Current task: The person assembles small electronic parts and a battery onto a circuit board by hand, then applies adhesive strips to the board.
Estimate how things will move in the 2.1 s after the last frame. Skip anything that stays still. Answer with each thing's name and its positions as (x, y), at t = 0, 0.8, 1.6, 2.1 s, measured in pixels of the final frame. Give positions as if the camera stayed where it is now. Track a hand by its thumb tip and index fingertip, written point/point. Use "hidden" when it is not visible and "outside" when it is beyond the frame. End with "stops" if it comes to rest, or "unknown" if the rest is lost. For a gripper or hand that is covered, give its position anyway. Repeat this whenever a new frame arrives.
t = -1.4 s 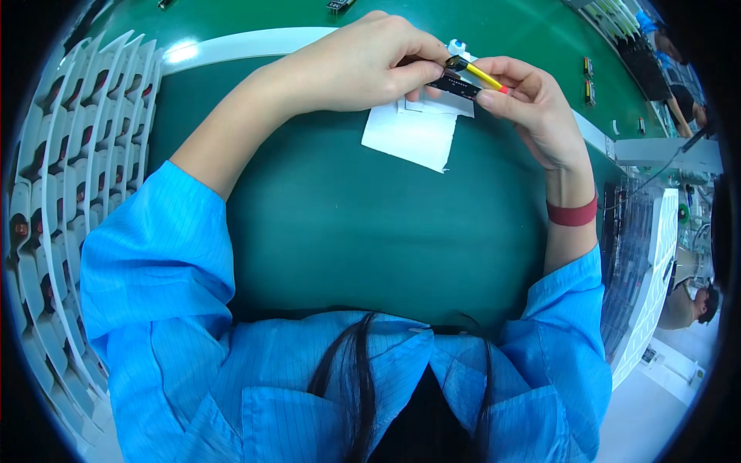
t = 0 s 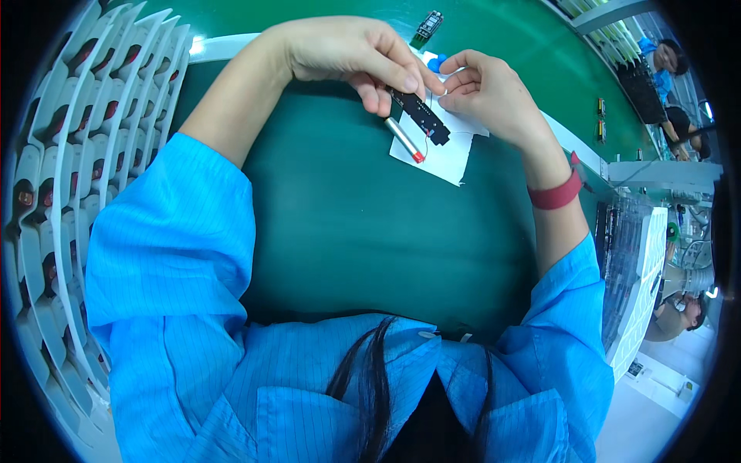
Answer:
black circuit board with attached battery: (419, 119) (469, 80) (470, 85) (476, 89)
white adhesive strip: hidden (495, 81) (479, 84) (481, 86)
left hand: (408, 81)/(412, 98) (461, 56)/(469, 70) (464, 70)/(470, 83) (468, 79)/(468, 83)
right hand: (447, 95)/(445, 72) (529, 87)/(529, 75) (505, 86)/(515, 81) (505, 85)/(520, 76)

